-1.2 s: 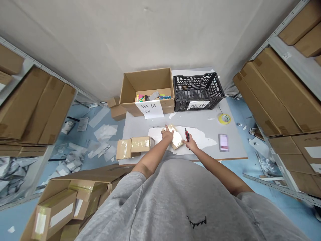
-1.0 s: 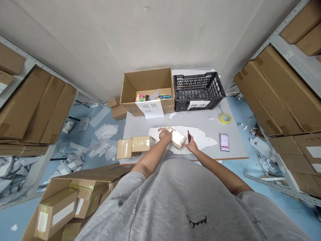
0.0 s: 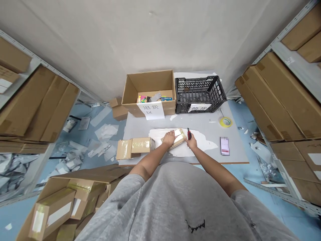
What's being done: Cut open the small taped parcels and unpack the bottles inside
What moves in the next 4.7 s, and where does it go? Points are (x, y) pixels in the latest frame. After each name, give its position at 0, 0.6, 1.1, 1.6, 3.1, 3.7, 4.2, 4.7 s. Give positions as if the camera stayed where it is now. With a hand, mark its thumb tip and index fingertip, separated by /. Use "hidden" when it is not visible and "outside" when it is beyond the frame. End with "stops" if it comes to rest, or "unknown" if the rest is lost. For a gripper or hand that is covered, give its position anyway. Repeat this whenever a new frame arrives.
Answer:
red and black utility knife: (189, 135) (187, 142) (185, 140) stops
left hand: (177, 137)/(174, 131) (177, 135)/(180, 129) stops
right hand: (184, 138)/(189, 133) (186, 140)/(185, 139) (184, 138)/(184, 139) (183, 138)/(183, 138) (184, 139)/(183, 139) (184, 141)/(183, 141) (183, 139)/(183, 139) (182, 138)/(182, 138)

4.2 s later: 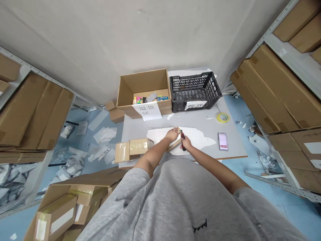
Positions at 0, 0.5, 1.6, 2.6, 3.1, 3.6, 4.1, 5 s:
red and black utility knife: (183, 140) (182, 139) (186, 132) (190, 143) (188, 143) (188, 142) (189, 136) (183, 133)
left hand: (178, 133)/(178, 128) (178, 133)/(178, 128) (181, 139)/(181, 130) (183, 143)/(181, 135) (183, 143)/(182, 136) (182, 141)/(181, 132) (177, 134)/(172, 126) (176, 137)/(173, 127)
right hand: (181, 138)/(181, 137) (180, 137)/(180, 136) (182, 133)/(185, 133) (189, 141)/(187, 138) (187, 142)/(186, 139) (187, 141)/(186, 140) (185, 137)/(188, 134) (178, 141)/(183, 132)

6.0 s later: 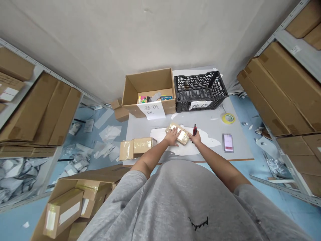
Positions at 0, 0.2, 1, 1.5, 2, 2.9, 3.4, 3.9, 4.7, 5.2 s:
small taped cardboard parcel: (178, 134) (178, 135) (178, 135) (178, 135) (178, 141) stops
red and black utility knife: (195, 132) (195, 128) (194, 131) (194, 138) (194, 135) (193, 132) (194, 130) (178, 140) stops
left hand: (180, 146)/(181, 131) (181, 143)/(179, 133) (188, 142)/(187, 134) (183, 144)/(183, 130) (179, 141)/(180, 132) (172, 139)/(165, 135) (173, 138)/(164, 133) (171, 139)/(167, 135) (170, 139)/(169, 138) (171, 139)/(168, 139)
right hand: (187, 134)/(193, 130) (188, 133)/(194, 128) (192, 130)/(192, 128) (193, 139)/(193, 135) (193, 139)/(192, 133) (187, 137)/(189, 138) (188, 133)/(190, 134) (178, 141)/(174, 137) stops

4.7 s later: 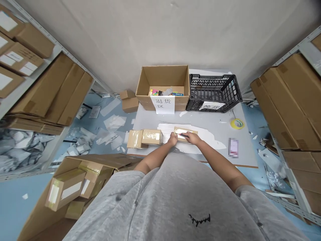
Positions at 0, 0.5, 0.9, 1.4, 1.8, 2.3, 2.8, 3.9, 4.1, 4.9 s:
red and black utility knife: (185, 135) (186, 134) (188, 134) (182, 134) (183, 134) (187, 134) (198, 137) (200, 137) (200, 136) (200, 143)
left hand: (177, 135)/(175, 134) (178, 135)/(175, 134) (178, 135)/(175, 134) (178, 135)/(175, 134) (177, 135)/(174, 135) (178, 135)/(174, 135) (177, 135)/(174, 135) (188, 136)/(188, 129) (189, 138)/(188, 129) (192, 137)/(192, 130)
right hand: (186, 138)/(181, 133) (187, 137)/(182, 133) (189, 137)/(185, 134) (182, 135)/(180, 132) (183, 135)/(181, 133) (187, 136)/(186, 135) (199, 139)/(197, 138) (193, 139)/(198, 136) (193, 139)/(198, 136) (200, 141)/(198, 142)

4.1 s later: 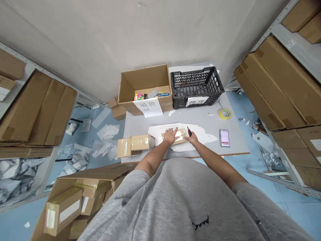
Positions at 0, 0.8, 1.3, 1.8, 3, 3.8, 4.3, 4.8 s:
red and black utility knife: (190, 133) (190, 140) (187, 140) (187, 141) (186, 137) (189, 129) (193, 134) (194, 142)
left hand: (179, 136)/(177, 128) (182, 135)/(181, 128) (183, 135)/(182, 128) (182, 134)/(181, 128) (180, 131)/(179, 127) (183, 139)/(182, 131) (185, 141)/(183, 134) (186, 141)/(183, 135)
right hand: (183, 137)/(188, 133) (190, 138)/(189, 139) (187, 136)/(186, 139) (185, 137)/(185, 139) (184, 134)/(184, 136) (182, 131)/(187, 131) (192, 133)/(192, 130) (192, 140)/(191, 135)

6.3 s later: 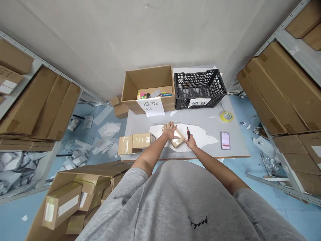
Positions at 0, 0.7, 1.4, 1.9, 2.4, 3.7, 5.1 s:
red and black utility knife: (189, 134) (187, 131) (181, 134) (182, 135) hidden (190, 140) (188, 137)
left hand: (179, 137)/(177, 127) (176, 130)/(172, 126) (177, 129)/(176, 124) (176, 128)/(175, 126) (182, 137)/(181, 128) (184, 140)/(181, 133) (183, 135)/(182, 134)
right hand: (183, 140)/(187, 137) (184, 133)/(186, 132) (181, 132)/(180, 132) (180, 132)/(181, 131) unknown

